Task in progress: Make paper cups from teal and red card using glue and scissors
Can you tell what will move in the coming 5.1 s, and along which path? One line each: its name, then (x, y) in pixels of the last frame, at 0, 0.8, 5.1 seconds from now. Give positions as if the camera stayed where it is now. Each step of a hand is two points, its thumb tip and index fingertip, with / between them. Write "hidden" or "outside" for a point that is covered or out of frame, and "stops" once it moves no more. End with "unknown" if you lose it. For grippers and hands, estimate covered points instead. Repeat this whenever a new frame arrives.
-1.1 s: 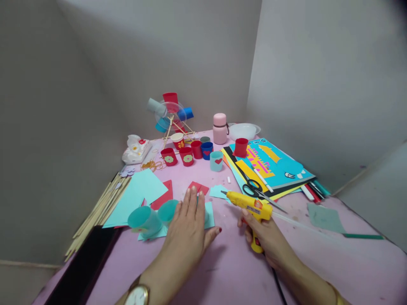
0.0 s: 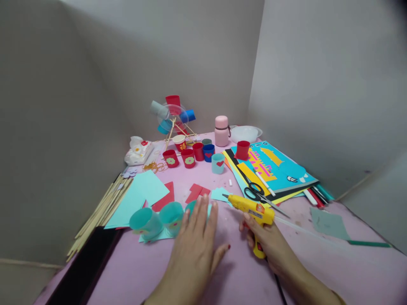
yellow hot glue gun: (256, 213) (251, 219) (340, 258)
left hand: (222, 241)/(217, 210) (126, 252)/(132, 246) (140, 233)/(139, 250)
right hand: (243, 213)/(242, 230) (238, 218)/(238, 229) (207, 224)/(207, 228)

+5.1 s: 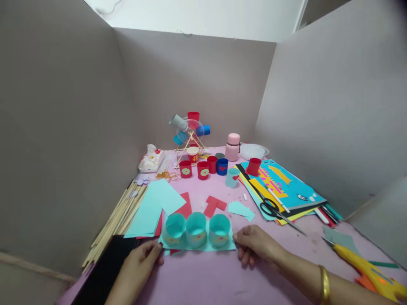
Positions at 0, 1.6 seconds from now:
teal strip with three teal cups: (196, 231) (198, 183)
left hand: (166, 242)/(162, 260) (181, 186)/(180, 185)
right hand: (228, 236)/(227, 241) (219, 187)/(218, 186)

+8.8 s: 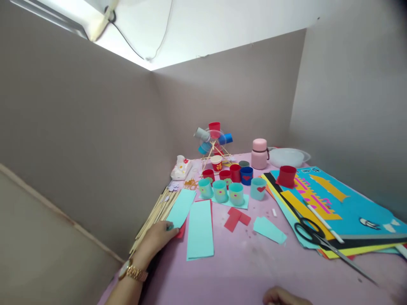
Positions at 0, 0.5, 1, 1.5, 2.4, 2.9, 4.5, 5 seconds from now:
teal paper cup with red heart: (258, 189) (258, 189) (258, 189) (258, 189) (258, 186) (236, 235) (228, 237) (233, 249)
teal card strip: hidden (180, 214) (183, 258) (259, 256) (263, 252) stops

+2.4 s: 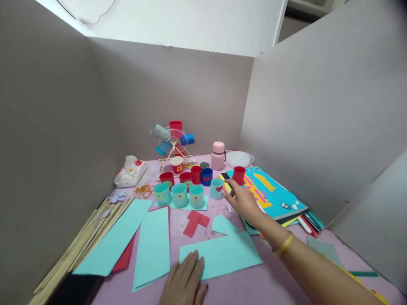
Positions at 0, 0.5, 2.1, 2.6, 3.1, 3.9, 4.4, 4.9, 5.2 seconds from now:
yellow hot glue gun: (354, 286) (354, 286) (354, 281) (309, 265) (258, 247) (372, 280) (343, 261) (340, 261) (338, 260)
teal paper cup with red heart: (217, 189) (195, 246) (187, 249) (193, 262) (194, 265) (192, 256) stops
white marker with green band: (264, 211) (264, 211) (264, 211) (264, 211) (264, 211) (264, 211) (264, 211) (268, 206) (271, 203)
left hand: (203, 281)/(204, 261) (162, 272)/(169, 258) unknown
right hand: (225, 194)/(225, 186) (206, 239)/(204, 249) (361, 300)/outside unknown

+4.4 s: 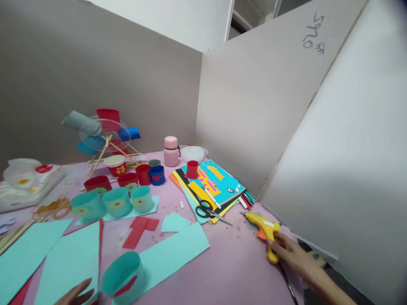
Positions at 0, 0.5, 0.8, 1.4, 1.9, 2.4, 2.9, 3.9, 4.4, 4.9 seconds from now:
yellow hot glue gun: (266, 228) (263, 229) (261, 229) (258, 230) stops
teal paper cup with red heart: (124, 278) (124, 278) (124, 278) (53, 289) (66, 279) stops
teal card strip: (169, 256) (169, 256) (169, 256) (169, 256) (162, 267) (157, 263) stops
white marker with green band: (212, 199) (216, 197) (219, 195) (156, 247) (157, 269) (154, 272) (151, 276) (142, 291) (156, 274) (165, 255)
right hand: (265, 240)/(269, 245) (216, 202)/(216, 196) (220, 202)/(217, 201) (151, 243)/(156, 244) (147, 263)/(151, 276) (144, 269)/(147, 282) (142, 272)/(143, 284) (132, 298)/outside (150, 284)/(152, 287) (161, 264)/(162, 269)

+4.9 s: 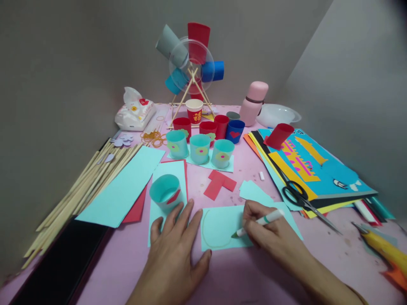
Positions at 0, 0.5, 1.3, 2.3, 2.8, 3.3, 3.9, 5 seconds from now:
teal card strip: (250, 225) (248, 222) (247, 222) (246, 222) (246, 222) (248, 221) (248, 221) (237, 218)
white marker with green band: (259, 223) (261, 216) (240, 229) (255, 219) (261, 221) (243, 229) (237, 227) (270, 205)
left hand: (200, 244)/(202, 214) (200, 244)/(202, 213) (200, 246)/(204, 215) (200, 245)/(203, 216) (200, 246)/(204, 216) (200, 245)/(203, 215) (200, 244)/(203, 214) (196, 243)/(200, 231)
right hand: (247, 225)/(253, 233) (248, 215)/(253, 224) (223, 220)/(226, 231) (240, 214)/(244, 223) (245, 218)/(252, 229) (227, 220)/(230, 231) (222, 218)/(225, 229) (262, 198)/(255, 193)

